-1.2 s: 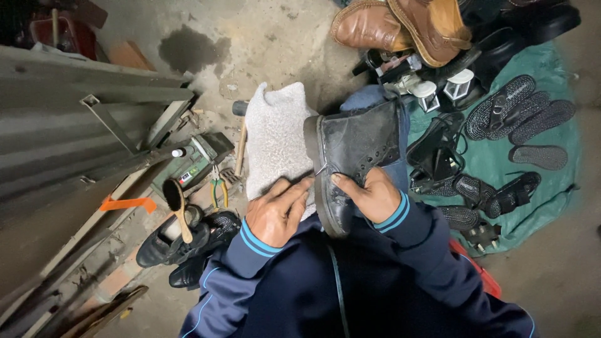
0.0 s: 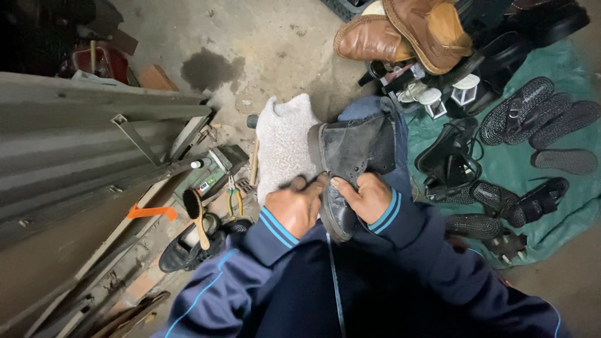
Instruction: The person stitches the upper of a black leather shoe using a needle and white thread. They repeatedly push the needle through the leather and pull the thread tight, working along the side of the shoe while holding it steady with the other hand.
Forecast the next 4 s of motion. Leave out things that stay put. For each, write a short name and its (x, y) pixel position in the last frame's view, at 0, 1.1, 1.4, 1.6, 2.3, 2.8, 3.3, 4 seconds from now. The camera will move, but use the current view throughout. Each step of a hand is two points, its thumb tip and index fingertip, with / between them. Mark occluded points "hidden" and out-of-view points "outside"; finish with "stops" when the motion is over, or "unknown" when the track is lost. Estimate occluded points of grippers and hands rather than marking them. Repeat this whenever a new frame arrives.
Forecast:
stitching awl needle: (308, 183) (311, 185) (317, 185) (319, 184) (318, 185) (321, 185) (323, 185) (284, 184)
left hand: (318, 196)/(325, 181) (318, 193)/(315, 179) (321, 187)/(318, 187) (323, 184)/(315, 190) (320, 184)/(312, 193) (322, 186)/(317, 190) (325, 186)/(319, 188) (325, 197)/(287, 195)
right hand: (334, 180)/(359, 201) (341, 189)/(342, 176) (446, 163)/(459, 156) (369, 180)/(369, 182) (409, 186)/(405, 185) (369, 183)/(373, 191) (374, 185)/(371, 191) (371, 183)/(365, 169)

